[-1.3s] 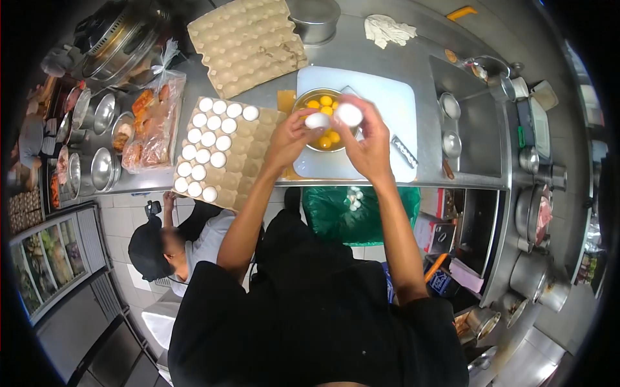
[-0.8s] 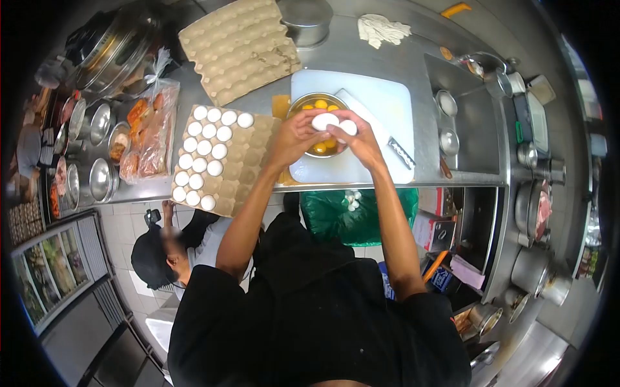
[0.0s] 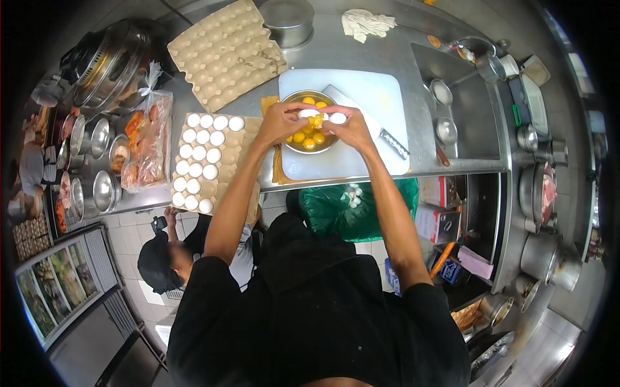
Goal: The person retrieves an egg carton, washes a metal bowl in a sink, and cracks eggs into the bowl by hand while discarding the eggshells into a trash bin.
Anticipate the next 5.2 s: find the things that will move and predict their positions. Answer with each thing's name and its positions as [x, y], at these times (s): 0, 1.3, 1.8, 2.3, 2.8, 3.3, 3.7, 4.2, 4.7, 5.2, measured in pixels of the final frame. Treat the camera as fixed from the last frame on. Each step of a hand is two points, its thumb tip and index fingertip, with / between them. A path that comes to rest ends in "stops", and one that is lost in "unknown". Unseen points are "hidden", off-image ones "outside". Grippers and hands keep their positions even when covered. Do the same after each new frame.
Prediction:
white egg: [311, 114] [348, 138] [347, 143] hidden hidden hidden hidden hidden hidden hidden
white egg: [337, 118] [388, 185] [384, 185] [379, 185] [361, 131] [346, 103] [336, 118] [334, 113] [325, 115] [381, 166]
white egg: [236, 124] [236, 124] [236, 124] [220, 124] [283, 114] [313, 115] [314, 111] [313, 111] [306, 108] [362, 150]
left hand: [307, 121]/[312, 108] [483, 366]/[491, 354] [460, 297]/[466, 280] [246, 124]/[231, 112] [278, 115]/[273, 107] [315, 124]/[311, 103] [312, 114]/[308, 99] [308, 111]/[309, 100] [302, 108]/[309, 98] [362, 155]/[364, 133]
right hand: [322, 123]/[321, 110] [375, 185]/[381, 169] [345, 150]/[344, 135] [366, 187]/[372, 168] [350, 128]/[354, 117] [326, 104]/[332, 89] [318, 113]/[319, 104] [319, 116]/[317, 106] [321, 115]/[315, 102] [364, 166]/[366, 151]

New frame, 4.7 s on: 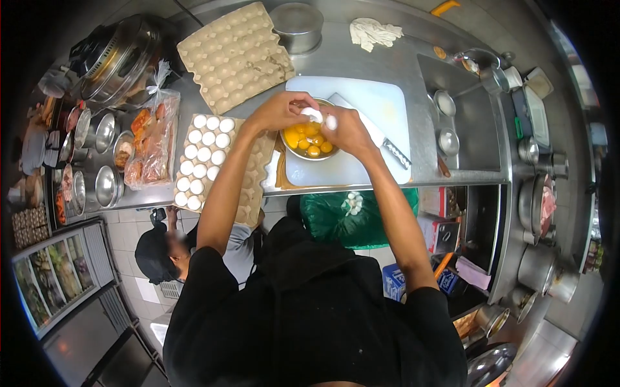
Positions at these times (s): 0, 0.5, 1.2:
white egg: [330, 123] [383, 175] [384, 224]
white egg: [312, 115] [366, 159] hidden
left hand: [308, 115]/[315, 105] [365, 164]/[367, 143] [321, 40]/[313, 19]
right hand: [326, 123]/[321, 109] [366, 175]/[368, 159] [376, 220]/[380, 213]

